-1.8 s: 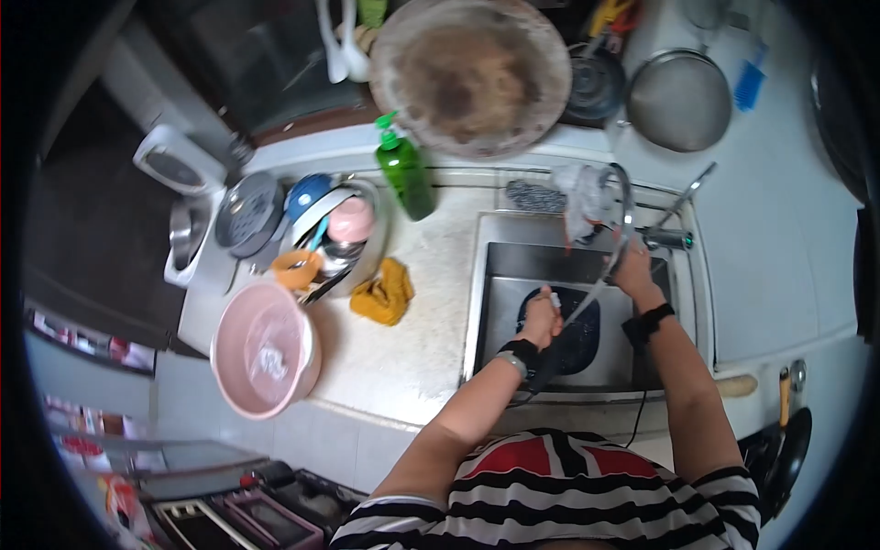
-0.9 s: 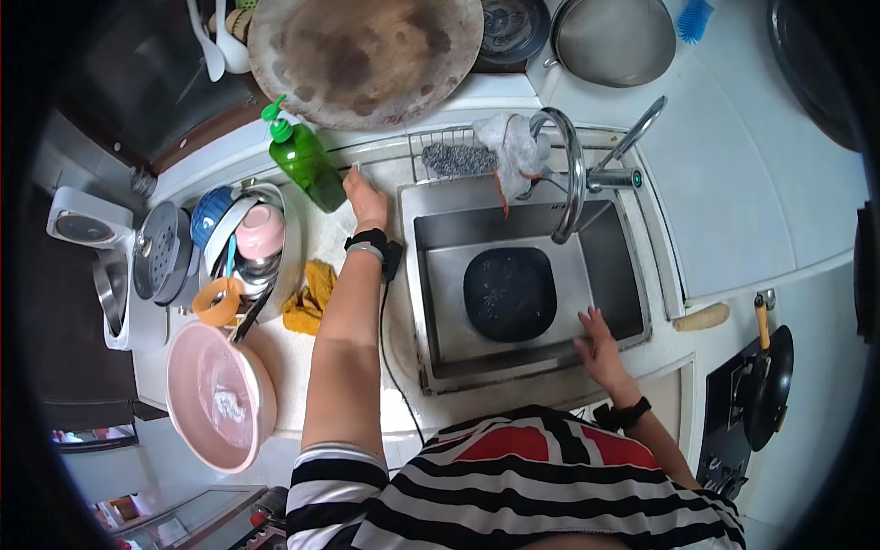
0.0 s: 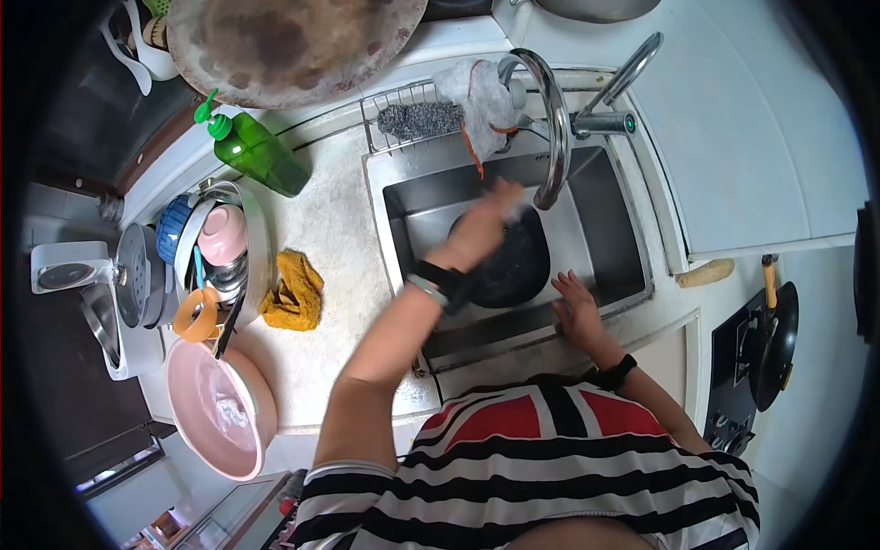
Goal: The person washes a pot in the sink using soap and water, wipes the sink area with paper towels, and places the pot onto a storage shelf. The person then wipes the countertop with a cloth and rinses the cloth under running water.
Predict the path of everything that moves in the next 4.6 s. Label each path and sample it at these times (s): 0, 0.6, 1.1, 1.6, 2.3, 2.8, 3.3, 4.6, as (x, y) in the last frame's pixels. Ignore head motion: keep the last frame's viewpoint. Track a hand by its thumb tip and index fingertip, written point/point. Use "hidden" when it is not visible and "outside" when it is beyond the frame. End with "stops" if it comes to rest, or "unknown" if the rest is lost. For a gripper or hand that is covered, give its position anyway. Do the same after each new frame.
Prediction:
small white wiping cloth: (514, 212) (522, 215) (582, 241) (590, 224) (572, 152) (567, 141) (561, 131) (507, 224)
green dish soap pump bottle: (261, 154) (261, 154) (261, 154) (261, 154) (261, 154) (261, 154) (261, 154) (385, 231)
left hand: (487, 214)/(511, 187) (509, 221)/(515, 198) (564, 244)/(571, 236) (579, 211)/(580, 192) (531, 270)/(523, 264) (471, 268)/(459, 261) (257, 144)/(210, 160) (379, 195)/(344, 195)
right hand: (560, 305)/(557, 282) (560, 293)/(561, 272) (600, 233)/(596, 231) (598, 223)/(591, 222) (583, 155)/(580, 148) (532, 131)/(530, 122) (564, 143)/(561, 134) (510, 204)/(500, 193)

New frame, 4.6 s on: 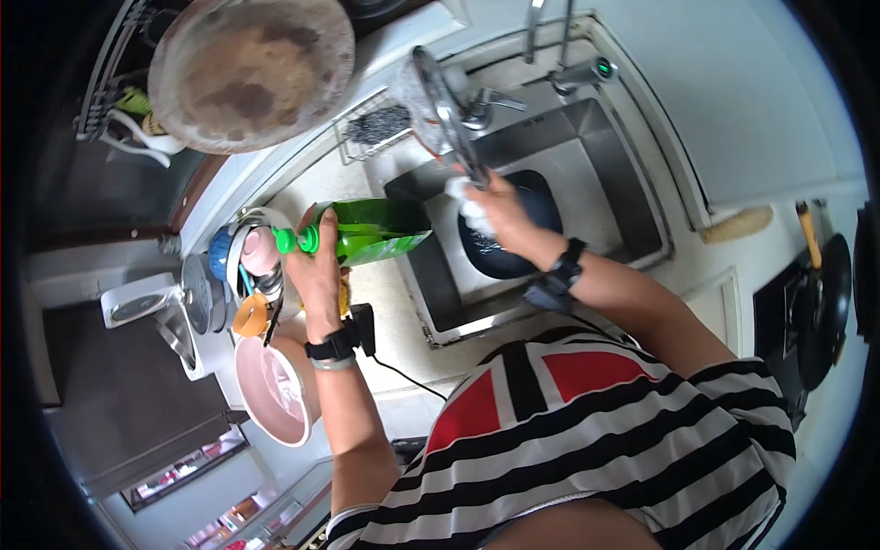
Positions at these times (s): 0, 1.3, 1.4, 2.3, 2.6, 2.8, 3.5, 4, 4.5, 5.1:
small white wiping cloth: (469, 205) (455, 228) (494, 226) (589, 176) (639, 162) (660, 183) (636, 193) (629, 207) (629, 205) (664, 182)
green dish soap pump bottle: (364, 231) (474, 257) (463, 243) (551, 199) (615, 171) (662, 146) outside (593, 11) (593, 24) (586, 26)
left hand: (330, 214)/(317, 214) (451, 231)/(444, 223) (431, 229)/(435, 230) (572, 197)/(544, 176) (647, 158)/(621, 139) (707, 128)/(670, 102) outside outside outside (697, 126)/(671, 105)
right hand: (466, 187)/(458, 177) (476, 232)/(466, 217) (499, 233)/(492, 218) (598, 186)/(591, 173) (638, 164)/(626, 154) (663, 161)/(651, 150) (635, 172)/(617, 173) (636, 187)/(612, 190) (638, 179)/(612, 185) (658, 181)/(652, 173)

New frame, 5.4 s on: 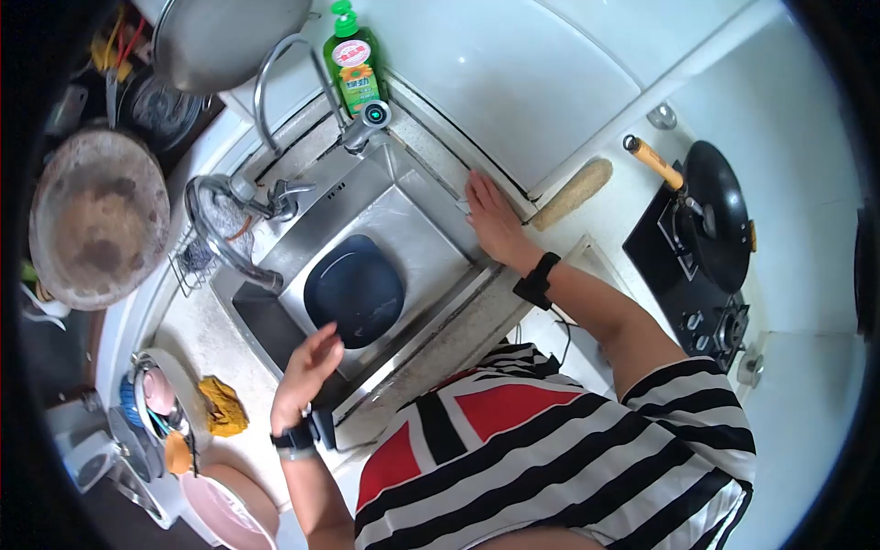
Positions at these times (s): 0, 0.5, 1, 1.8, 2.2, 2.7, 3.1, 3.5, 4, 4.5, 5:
small white wiping cloth: (465, 206) (452, 199) (441, 193) (450, 303) (503, 290) (396, 367) (391, 343) (330, 424) (313, 340) (261, 425) (255, 339)
left hand: (341, 348)/(335, 329) (309, 399)/(311, 387) unknown
right hand: (469, 218)/(464, 191) (457, 179)/(448, 173) (458, 195)/(443, 189) (458, 312)/(459, 298) (501, 300)/(508, 288) (402, 370)/(398, 361) (400, 344)/(391, 340) (347, 427)/(337, 425) (323, 344)/(309, 341) (277, 432)/(265, 434) (207, 332)/(192, 328)

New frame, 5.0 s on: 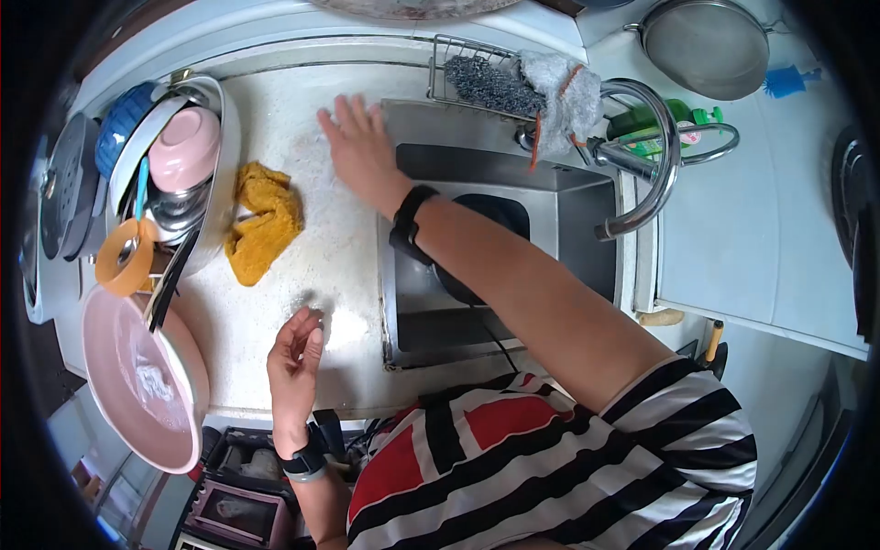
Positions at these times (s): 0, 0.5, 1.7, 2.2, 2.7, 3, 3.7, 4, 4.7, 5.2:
small white wiping cloth: (408, 217) (489, 141) (504, 221) (522, 214) (521, 223) (528, 230) (528, 233) (518, 233) (525, 280) (514, 299)
left hand: (319, 335)/(308, 313) (366, 293)/(357, 269) (498, 210)/(516, 218) (520, 217)/(536, 214) (535, 231)/(543, 224) (523, 210)/(534, 225) (524, 229)/(530, 233) (509, 221)/(518, 236) (520, 285)/(520, 274) (506, 294)/(498, 281)
right hand: (337, 148)/(322, 123) (501, 159)/(499, 131) (512, 240)/(505, 217) (529, 236)/(509, 217) (567, 199)/(592, 168) (578, 167)/(594, 143) (569, 185)/(593, 150) (563, 192)/(582, 162) (558, 276)/(554, 276) (557, 276)/(546, 278)

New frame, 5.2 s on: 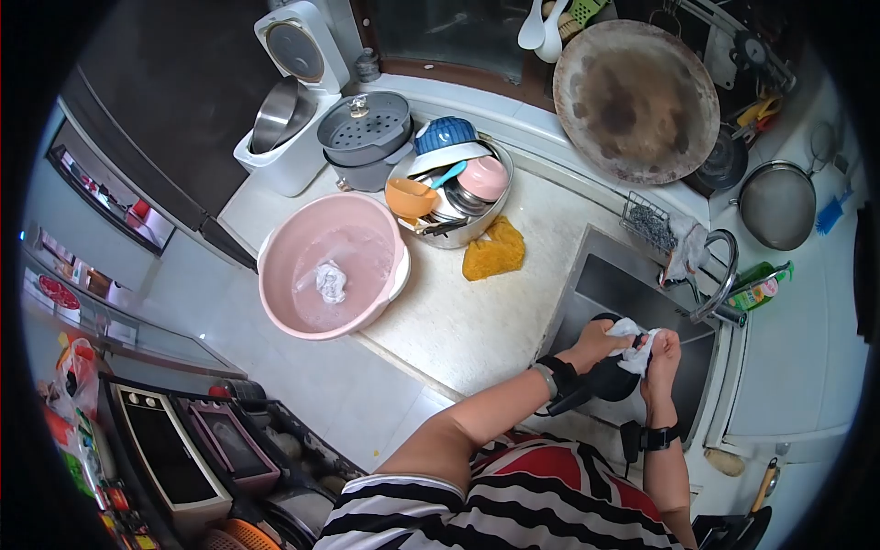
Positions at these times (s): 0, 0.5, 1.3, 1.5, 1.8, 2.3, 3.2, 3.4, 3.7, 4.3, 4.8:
small white wiping cloth: (634, 345) (639, 334) (477, 351) (504, 332) (573, 273) (572, 197) hidden hidden hidden (664, 318) (700, 190)
left hand: (631, 338)/(627, 337) (640, 352)/(642, 343) (475, 364)/(472, 354) (503, 346)/(502, 332) (563, 278)/(563, 272) (566, 195)/(562, 202) (611, 211)/(608, 207) (624, 235)/(624, 230) (654, 268)/(656, 265) (667, 319)/(667, 314) (703, 192)/(695, 190)
right hand: (662, 330)/(656, 335) (667, 334)/(663, 336) (630, 373)/(628, 368) (623, 371)/(621, 365) (625, 367)/(623, 362) (651, 380)/(648, 376) (652, 364)/(651, 358) (653, 373)/(652, 367) (655, 390)/(654, 385) (704, 358)/(708, 346) (747, 290)/(746, 288)

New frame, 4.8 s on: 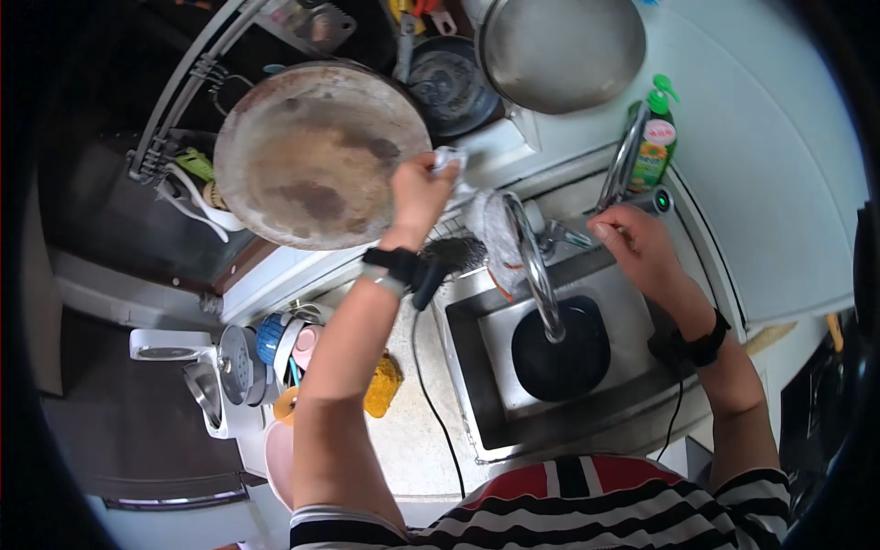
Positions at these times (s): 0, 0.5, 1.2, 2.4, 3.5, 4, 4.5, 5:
small white wiping cloth: (450, 164) (471, 152) (496, 148) (498, 153) (477, 154) (457, 153) (442, 168) (474, 158)
left hand: (453, 165)/(447, 168) (494, 160)/(473, 150) (502, 165)/(498, 159) (490, 158)/(491, 159) (485, 180)/(477, 153) (474, 178)/(464, 175) (451, 192)/(450, 194) (456, 163)/(465, 145)
right hand: (603, 232)/(600, 227) (579, 283)/(579, 267) (592, 300)/(589, 287) (597, 309)/(591, 296) (623, 304)/(617, 294) (607, 305)/(601, 293) (624, 296)/(618, 285) (624, 312)/(618, 299)

